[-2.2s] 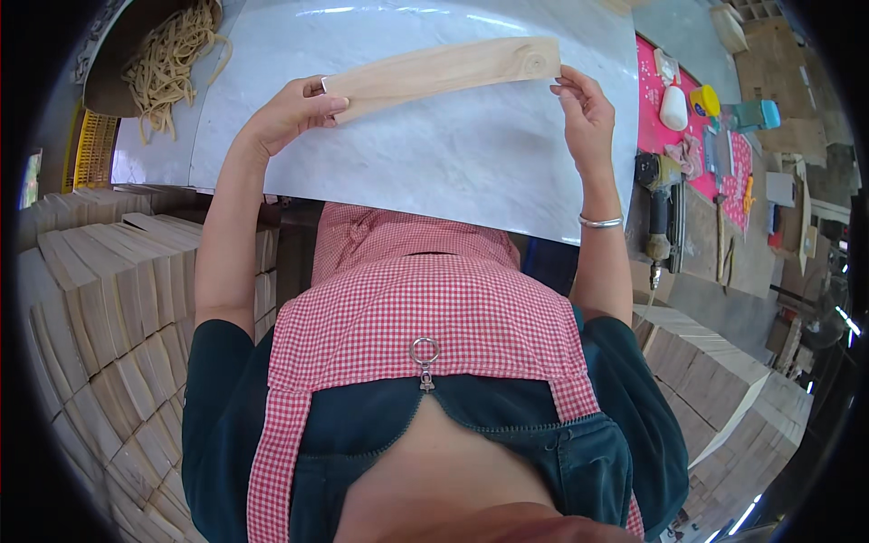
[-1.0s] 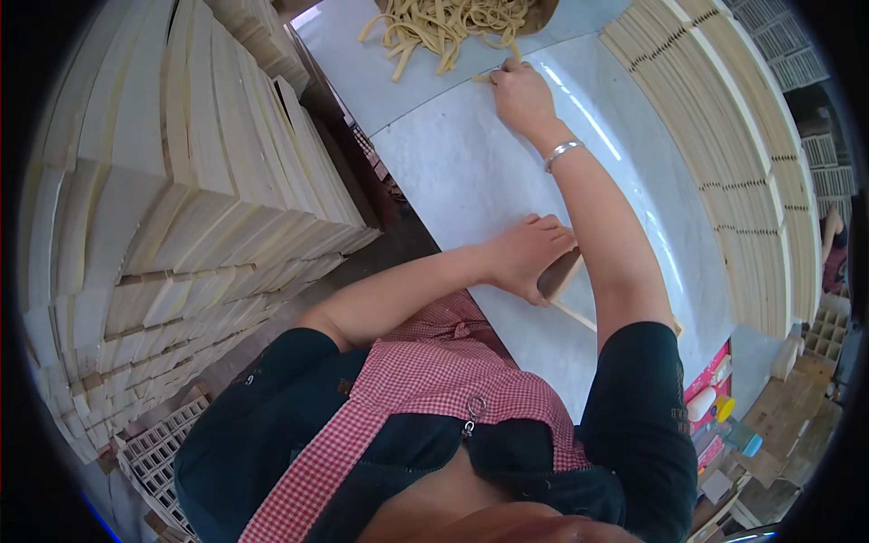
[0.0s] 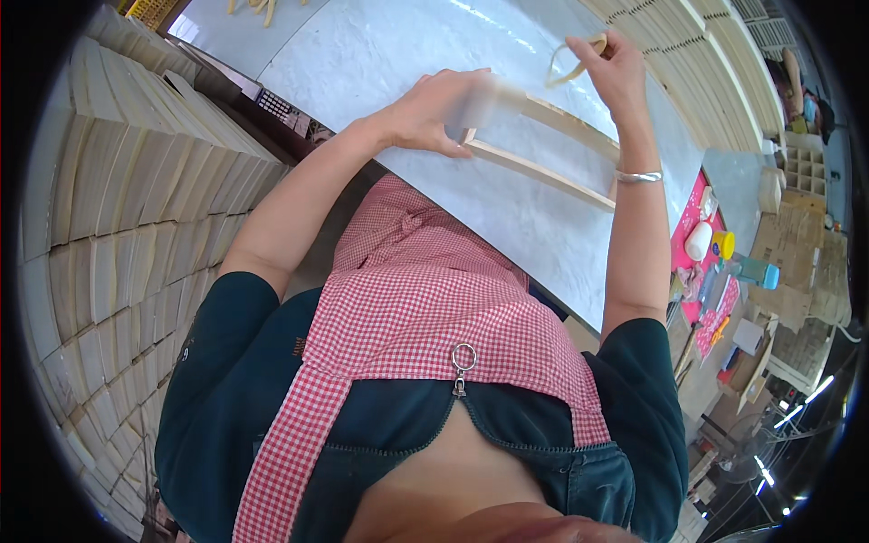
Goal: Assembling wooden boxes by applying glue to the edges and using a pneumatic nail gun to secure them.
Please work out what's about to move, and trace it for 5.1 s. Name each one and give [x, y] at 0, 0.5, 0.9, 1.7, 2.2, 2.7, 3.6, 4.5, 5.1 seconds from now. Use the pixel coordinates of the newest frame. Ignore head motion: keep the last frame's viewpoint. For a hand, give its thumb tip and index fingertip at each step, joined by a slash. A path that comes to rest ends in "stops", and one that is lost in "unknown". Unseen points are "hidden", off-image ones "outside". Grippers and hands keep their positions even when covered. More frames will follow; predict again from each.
tan rubber band strip: [570, 61] [502, 70] [486, 97] hidden hidden hidden hidden hidden hidden
white glue bottle with red nozzle: [698, 240] [698, 240] [698, 240] [698, 240] [698, 240] [698, 240] [698, 240] [698, 240] [730, 228]
left hand: [461, 148]/[488, 70] [465, 150]/[485, 68] [463, 149]/[484, 79] [451, 146]/[477, 77] [451, 129]/[476, 82] [466, 120]/[461, 126] [466, 134]/[466, 128] [403, 95]/[408, 90] [379, 110]/[385, 125]
right hand: [571, 50]/[580, 58] [489, 78]/[501, 80] [483, 145]/[493, 145] [636, 202]/[644, 173] [604, 175]/[616, 163] [466, 143]/[492, 137] [519, 153]/[530, 128] [682, 208]/[692, 216] [725, 235]/[725, 242]

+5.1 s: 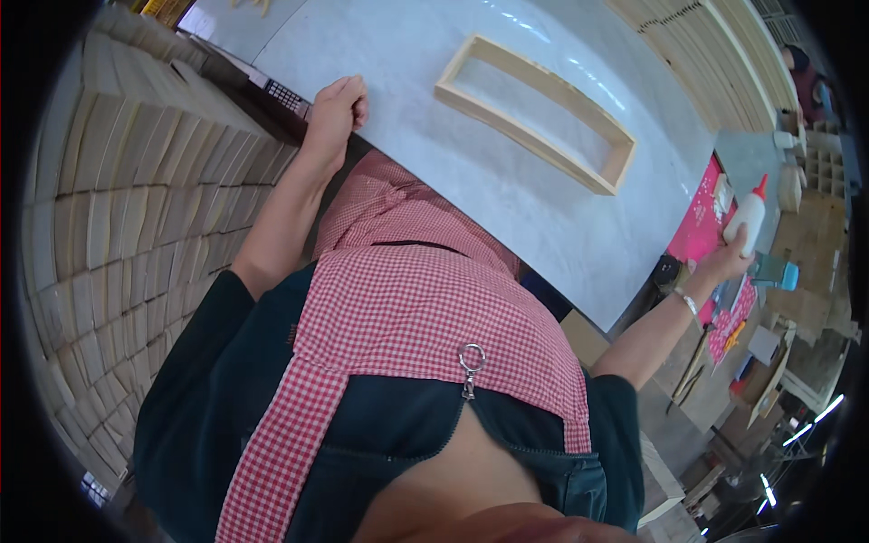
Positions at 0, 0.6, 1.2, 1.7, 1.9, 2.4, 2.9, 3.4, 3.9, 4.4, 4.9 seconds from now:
white glue bottle with red nozzle: [745, 220] [535, 125] [533, 95] [556, 85] [584, 110] [639, 167] [666, 204] [650, 252] [536, 158] [548, 163] [616, 229]
left hand: [363, 83]/[368, 97] [348, 91]/[351, 113] [345, 86]/[350, 107] [343, 89]/[348, 105] [343, 88]/[347, 105] [343, 83]/[343, 108] [353, 81]/[354, 100] [354, 79]/[355, 96] [345, 90]/[345, 95] [345, 94]/[351, 90] [357, 89]/[366, 88]
right hand: [740, 227]/[740, 237] [545, 130]/[572, 121] [524, 103]/[574, 88] [545, 90]/[595, 80] [576, 113]/[621, 110] [632, 167]/[670, 175] [659, 202]/[690, 215] [647, 251]/[677, 262] [532, 164]/[579, 154] [535, 166]/[588, 157] [608, 229]/[649, 235]

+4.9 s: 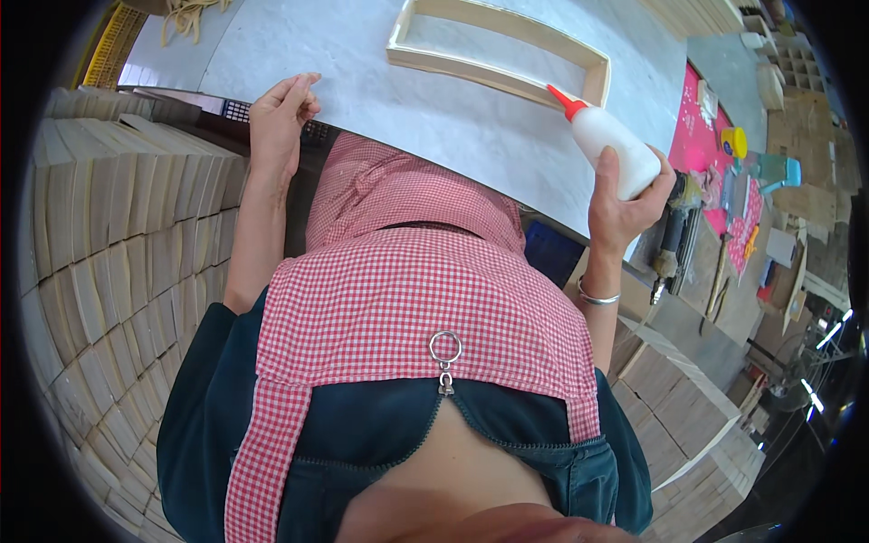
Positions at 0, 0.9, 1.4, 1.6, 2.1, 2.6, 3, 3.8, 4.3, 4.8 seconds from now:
white glue bottle with red nozzle: [611, 149] [685, 141] [704, 125] [707, 142] stops
thin wooden base panel: hidden hidden hidden hidden [724, 423] [719, 421] [747, 410] [517, 28] [494, 37] [483, 38]
left hand: [305, 82]/[314, 79] [288, 80]/[294, 79] [307, 30]/[301, 50] [318, 5]/[315, 23] outside/[320, 1] [293, 15]/[300, 28] [301, 31]/[310, 32] [389, 69]/[380, 48] [393, 57]/[385, 48] [391, 54]/[384, 46]
right hand: [603, 151]/[646, 148] [681, 146]/[699, 162] [693, 128]/[704, 139] [742, 186]/[757, 197] [728, 413]/[712, 432] [725, 413]/[713, 432] [753, 397]/[743, 424] [568, 89]/[553, 3] [536, 73]/[513, 3] [517, 67]/[506, 14]

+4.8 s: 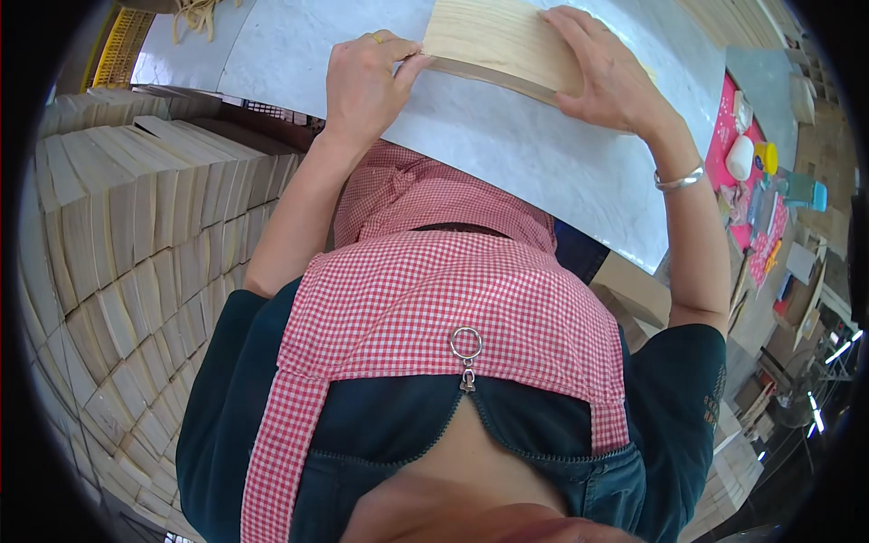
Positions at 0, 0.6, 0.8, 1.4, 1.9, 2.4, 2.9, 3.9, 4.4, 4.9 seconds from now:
rectangular wooden box frame: [509, 84] [509, 84] [509, 84] [509, 84] [509, 84] [540, 94] [550, 99] [544, 96] [553, 100] [562, 104]
thin wooden base panel: [523, 43] [547, 53] [555, 53] [555, 56] [559, 54] [546, 56] [543, 60] [547, 65] [558, 68] [569, 71]
yellow pneumatic nail gun: [699, 238] [699, 238] [699, 238] [699, 238] [700, 224] [726, 231] [700, 204] [688, 195] [680, 185] [671, 175]
left hand: [423, 57]/[415, 47] [413, 55]/[407, 43] [410, 55]/[404, 44] [405, 58]/[396, 42] [578, 94]/[593, 51] [594, 107]/[586, 71] [599, 113]/[588, 82] [480, 78]/[480, 42] unknown
right hand: [557, 75]/[548, 19] [654, 137]/[659, 131] [639, 137]/[641, 133] [631, 135]/[633, 128] [685, 237]/[709, 238] [708, 233]/[715, 240] [688, 196]/[690, 211] [674, 195]/[677, 209] unknown

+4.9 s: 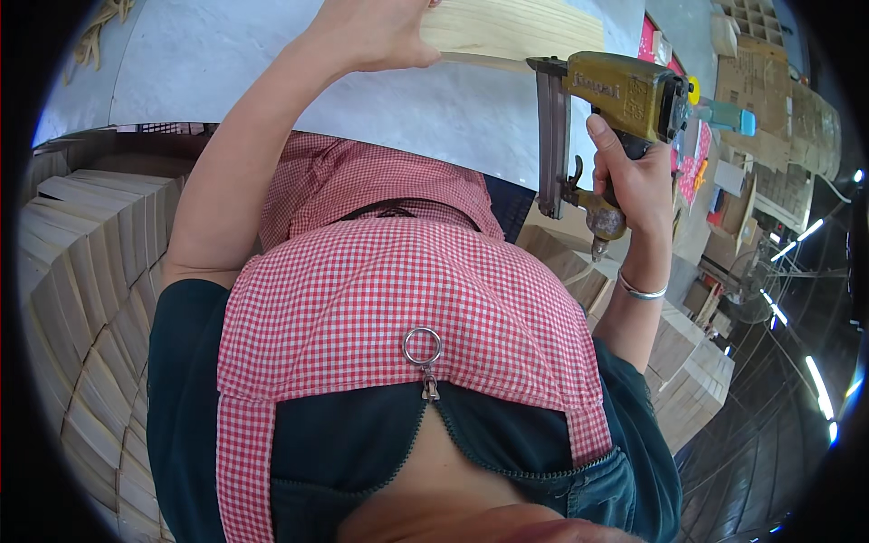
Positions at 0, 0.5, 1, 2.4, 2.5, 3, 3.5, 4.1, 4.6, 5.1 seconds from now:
rectangular wooden box frame: [482, 61] [428, 58] [364, 37] [437, 56] [438, 60] [439, 69] [440, 72] [417, 37] [457, 49] [458, 48]
thin wooden base panel: [492, 27] [483, 19] [470, 6] [490, 38] [490, 41] [492, 51] [494, 56] [443, 14] [446, 34] [448, 37]
yellow pneumatic nail gun: [608, 122] [578, 104] [516, 87] [573, 170] [574, 170] [582, 167] [593, 152] [620, 126] [641, 116] [636, 116]
left hand: [428, 54]/[419, 19] [394, 60]/[395, 15] [399, 63]/[405, 10] outside outside outside outside outside [355, 84]/[349, 45] [362, 89]/[353, 52]
right hand: [589, 124]/[595, 135] [561, 117]/[571, 121] [498, 111]/[517, 92] [553, 193]/[569, 167] [551, 193]/[568, 167] [559, 189]/[576, 164] [573, 164]/[583, 173] [599, 140]/[611, 132] [625, 117]/[629, 130] [615, 120]/[622, 132]

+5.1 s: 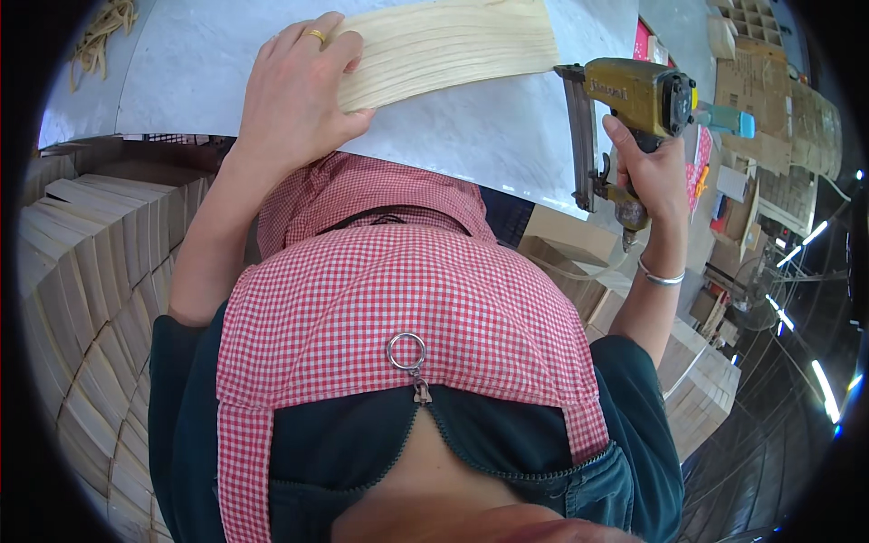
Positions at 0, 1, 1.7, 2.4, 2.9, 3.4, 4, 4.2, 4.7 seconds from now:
rectangular wooden box frame: [434, 60] [405, 66] [361, 72] [359, 70] [359, 70] [381, 12] [389, 10] stops
thin wooden base panel: [434, 49] [442, 45] [447, 40] [421, 21] [419, 21] [379, 14] [386, 12] stops
yellow pneumatic nail gun: [625, 121] [588, 123] [476, 146] [431, 107] [452, 88] [670, 163] [631, 174] [642, 173] [642, 173]
left hand: [353, 102]/[343, 66] [379, 124]/[342, 27] [388, 114]/[340, 23] [386, 115]/[342, 27] [384, 112]/[340, 27] [292, 53]/[294, 60] [291, 64]/[289, 70] [287, 61]/[289, 69] [280, 65]/[282, 70]
right hand: [605, 126]/[614, 138] [569, 139]/[584, 133] [461, 181]/[489, 150] [442, 134]/[463, 108] [473, 114]/[498, 94] [659, 159]/[677, 152] [621, 116]/[641, 108] [474, 47]/outside [403, 36]/[408, 12]

